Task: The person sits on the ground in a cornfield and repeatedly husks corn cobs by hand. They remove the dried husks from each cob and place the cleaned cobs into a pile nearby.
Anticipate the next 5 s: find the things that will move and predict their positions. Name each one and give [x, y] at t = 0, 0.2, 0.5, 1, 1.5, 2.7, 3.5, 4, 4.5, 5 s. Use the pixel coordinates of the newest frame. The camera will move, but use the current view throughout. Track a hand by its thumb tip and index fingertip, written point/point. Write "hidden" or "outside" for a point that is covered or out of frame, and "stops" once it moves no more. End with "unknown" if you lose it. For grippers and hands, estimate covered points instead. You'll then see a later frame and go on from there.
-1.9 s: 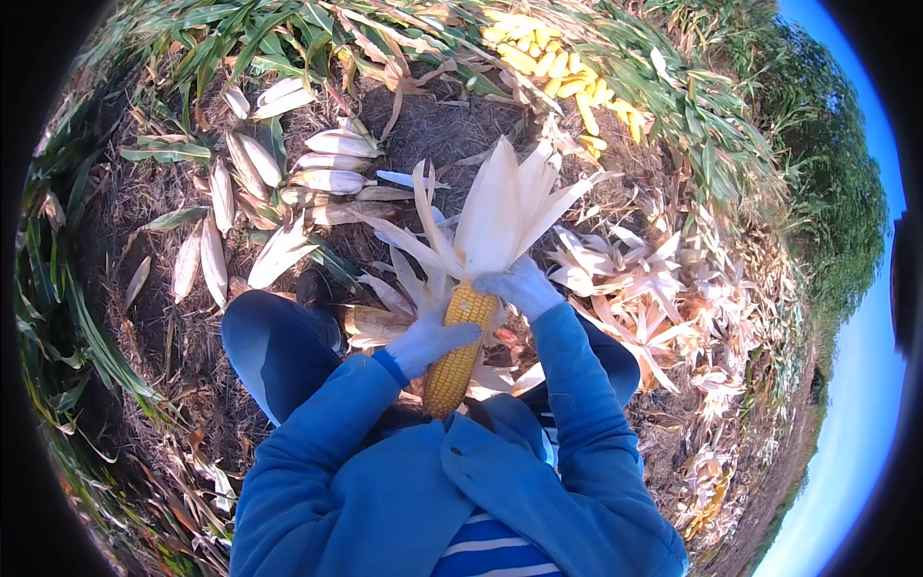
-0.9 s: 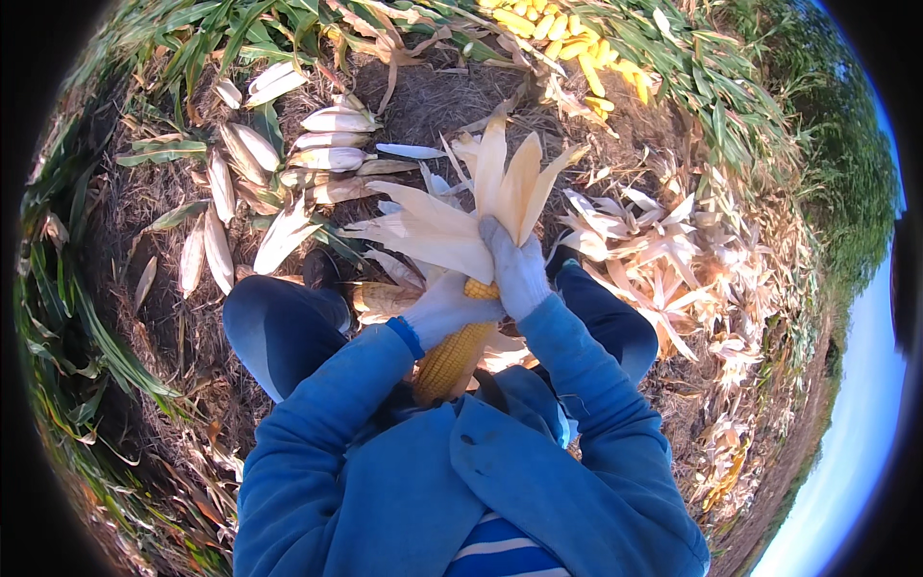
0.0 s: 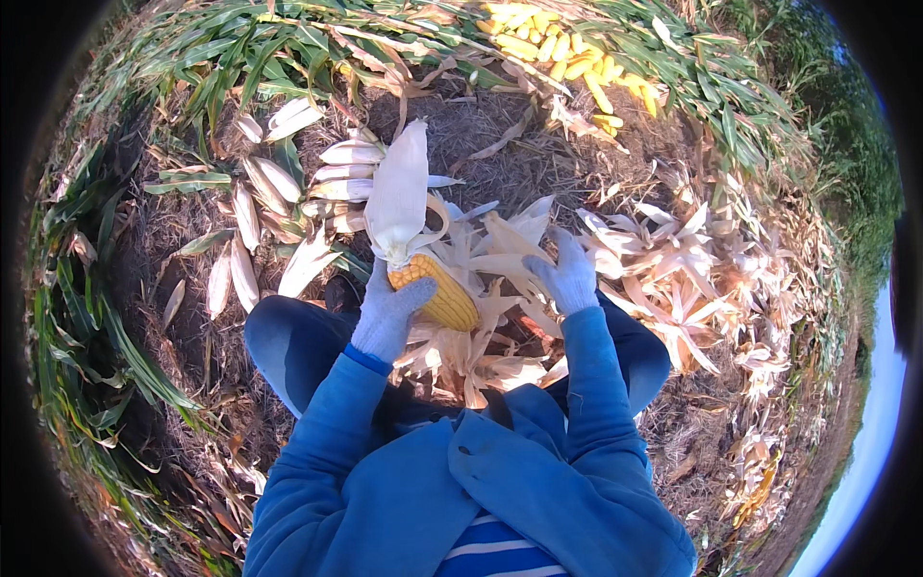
yellow corn cob with peeled-back husk: [434, 291] [438, 301] [432, 331] [438, 338] [446, 332] [388, 282] [648, 115] [661, 117] stops
corn ear with tan husk: [348, 222] [348, 222] [348, 222] [348, 222] [348, 222] [348, 222] [348, 222] [348, 222] [360, 218] [391, 217]
bunch of dried husk leaves: [398, 195] [435, 187] [459, 231] [410, 204] [395, 203] [330, 112] [486, 238] [455, 241] [402, 238] hidden
left hand: [429, 285]/[408, 241] [428, 291]/[419, 240] [429, 313]/[433, 276] [401, 288]/[412, 270] [359, 249]/[407, 252] [356, 127]/[376, 140] [445, 267]/[439, 230] [449, 323]/[461, 283] [421, 275]/[428, 248] [423, 291]/[427, 241]
right hand: [529, 265]/[556, 233] [469, 299]/[474, 265] [477, 271]/[470, 259] [491, 259]/[508, 225] [462, 374]/[441, 330] [389, 286]/[372, 293] [654, 138]/[657, 142] [461, 207]/[465, 197] [399, 238]/[406, 218] [440, 254]/[451, 247]

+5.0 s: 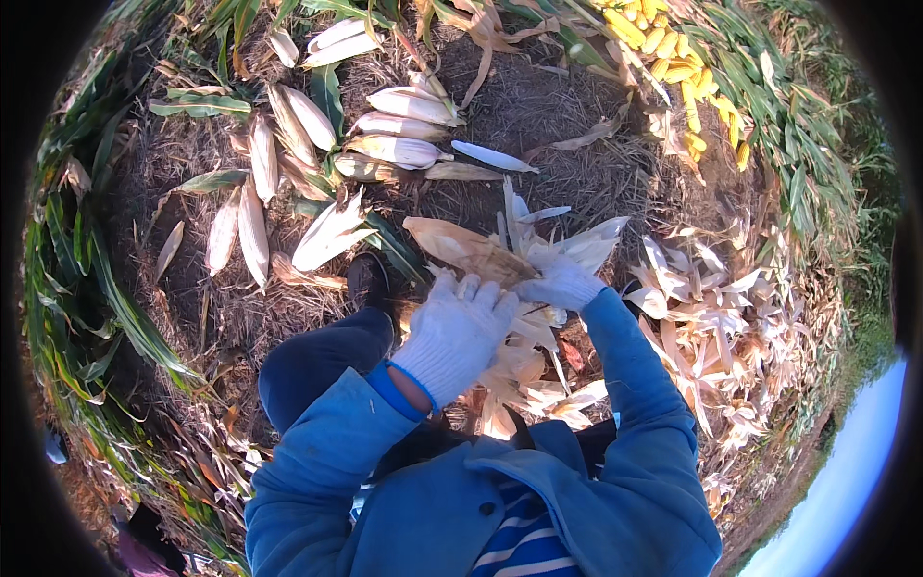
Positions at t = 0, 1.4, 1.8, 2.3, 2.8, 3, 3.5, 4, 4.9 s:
corn ear with tan husk: [470, 252] [547, 312] [498, 295] [488, 327] [488, 272] [506, 303] [557, 293] [577, 312] [571, 320]
left hand: [489, 350]/[509, 293] [568, 292]/[540, 241] [492, 173]/[491, 171] [445, 158]/[464, 161] [426, 148]/[455, 144] [456, 171]/[488, 160] [549, 260]/[543, 205] [551, 280]/[571, 237] [539, 247]/[557, 224]
right hand: [512, 295]/[521, 276] [649, 237]/[622, 233] [596, 269]/[567, 271] [582, 451]/[562, 444] [574, 421]/[572, 414] [537, 372]/[561, 317] [540, 349]/[572, 294] [575, 356]/[583, 306] [592, 324]/[533, 321]

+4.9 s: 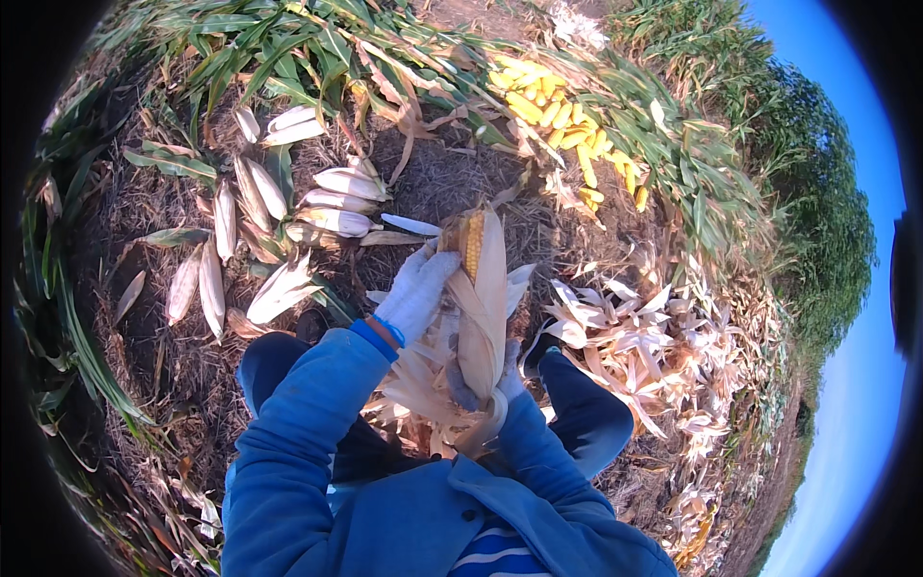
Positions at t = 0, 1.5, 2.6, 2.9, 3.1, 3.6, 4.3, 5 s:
corn ear with tan husk: [480, 296] [468, 310] [484, 301] [495, 301] [533, 303] [534, 278] [507, 241] [475, 341]
bunch of tan husk leaves: hidden hidden [437, 356] [451, 364] [469, 348] [464, 358] [460, 368] hidden
left hand: [450, 248]/[463, 239] [467, 274]/[472, 272] [438, 241]/[453, 265] [456, 271]/[462, 300] [431, 305]/[436, 331] [466, 369]/[457, 345] [476, 302]/[455, 273] [483, 336]/[478, 308]
right hand: [507, 329]/[459, 336] [441, 340]/[441, 318] [492, 293]/[482, 286] [528, 269]/[514, 270] [577, 272]/[558, 272] [572, 238]/[561, 230] [485, 322]/[489, 303] [414, 339]/[430, 316]

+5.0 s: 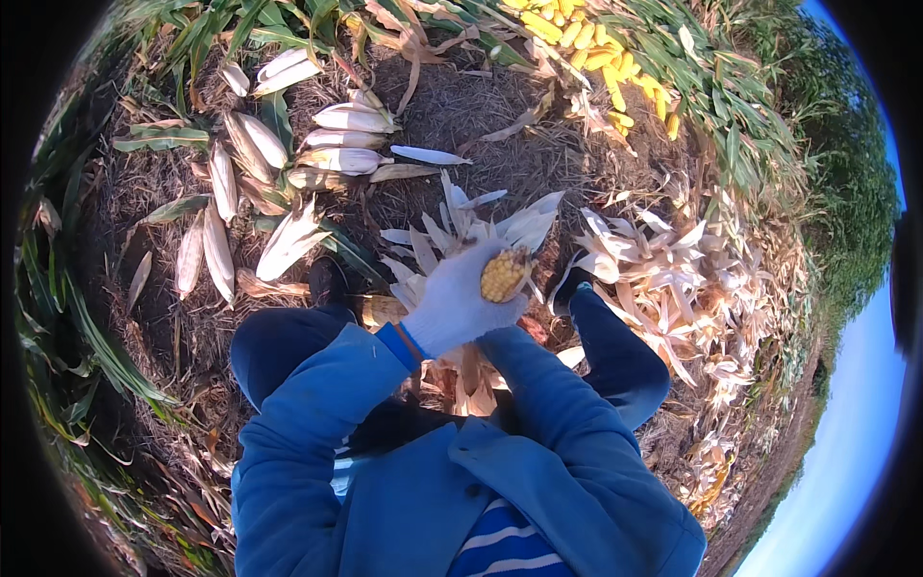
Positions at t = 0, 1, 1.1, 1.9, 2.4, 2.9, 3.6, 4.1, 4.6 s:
corn ear with tan husk: [499, 286] [348, 181] [355, 192] [455, 251] [466, 257] [469, 252] [465, 255] [431, 224] [410, 208]
bunch of tan husk leaves: hidden [526, 345] [547, 356] hidden hidden hidden hidden hidden hidden
thin inner husk leaves: hidden hidden hidden hidden hidden hidden hidden [456, 296] [465, 322]
left hand: [506, 285]/[500, 252] [369, 158]/[344, 147] [372, 158]/[352, 146] [479, 243]/[472, 221] [502, 272]/[483, 230] [502, 264]/[485, 223] [484, 236]/[484, 222] [428, 185]/[431, 185] [380, 159]/[408, 151]
right hand: [432, 283]/[449, 255] [497, 401]/[483, 386] [492, 396]/[481, 384] [504, 266]/[496, 241] [515, 182]/[489, 178] [531, 172]/[506, 178] [487, 191]/[486, 185] [511, 192]/[499, 210] [491, 283]/[494, 269]

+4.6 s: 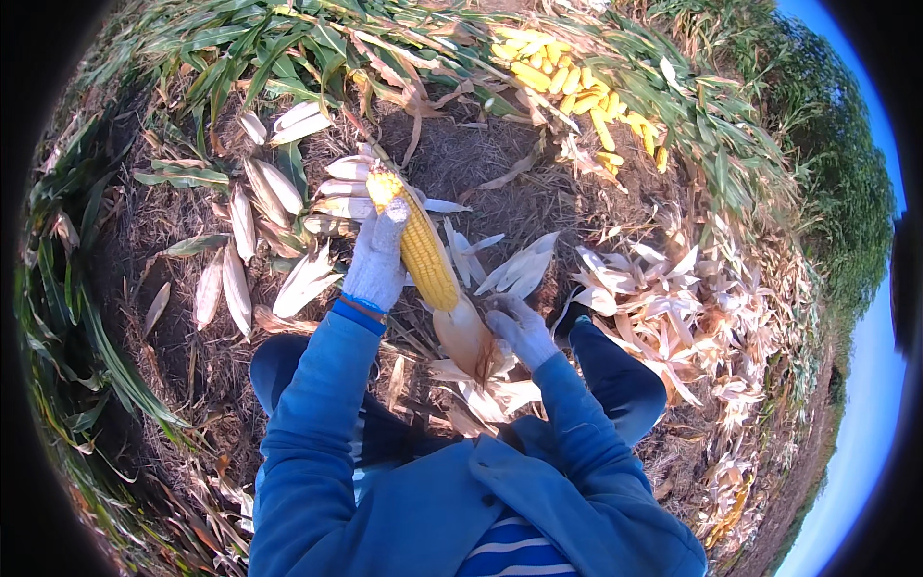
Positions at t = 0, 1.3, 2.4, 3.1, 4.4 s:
corn ear with tan husk: [417, 242] [437, 259] [407, 240] [479, 276] hidden
thin inner husk leaves: [466, 339] [433, 364] [448, 351] [517, 348] hidden
left hand: [392, 201]/[414, 196] [438, 220]/[448, 206] [376, 184]/[396, 180] [495, 290]/[485, 250] [294, 254]/[280, 246]
right hand: [490, 311]/[492, 300] [461, 221]/[461, 207] [416, 318]/[425, 269] [440, 384]/[438, 354] [482, 291]/[485, 280]

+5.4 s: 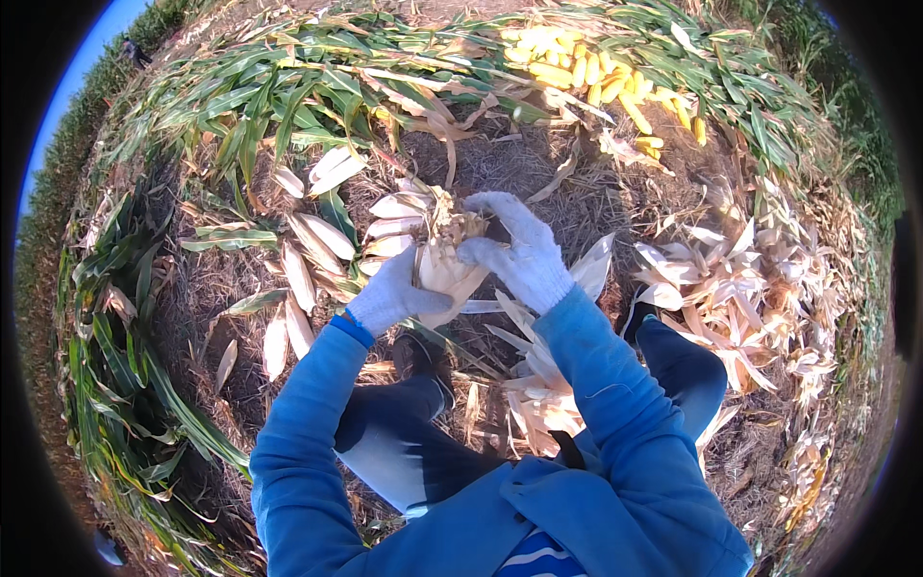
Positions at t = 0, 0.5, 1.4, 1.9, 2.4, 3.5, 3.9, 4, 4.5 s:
corn ear with pale frayed husk: [448, 264] [510, 295] [490, 291] [513, 286] [522, 296] [482, 295] [439, 270] [431, 267] [452, 268]
left hand: [450, 303]/[445, 253] [496, 263]/[498, 241] [453, 241]/[473, 235] [523, 270]/[501, 243] [530, 287]/[519, 249] [476, 242]/[471, 224] [383, 217]/[392, 204] [356, 213]/[369, 201] [391, 222]/[396, 206]
right hand: [473, 247]/[476, 209] [553, 236]/[546, 229] [548, 323]/[542, 291] [536, 259]/[534, 244] [558, 254]/[554, 238] [533, 244]/[524, 237] [538, 356]/[539, 357] [559, 382]/[561, 382] [575, 341]/[581, 291]

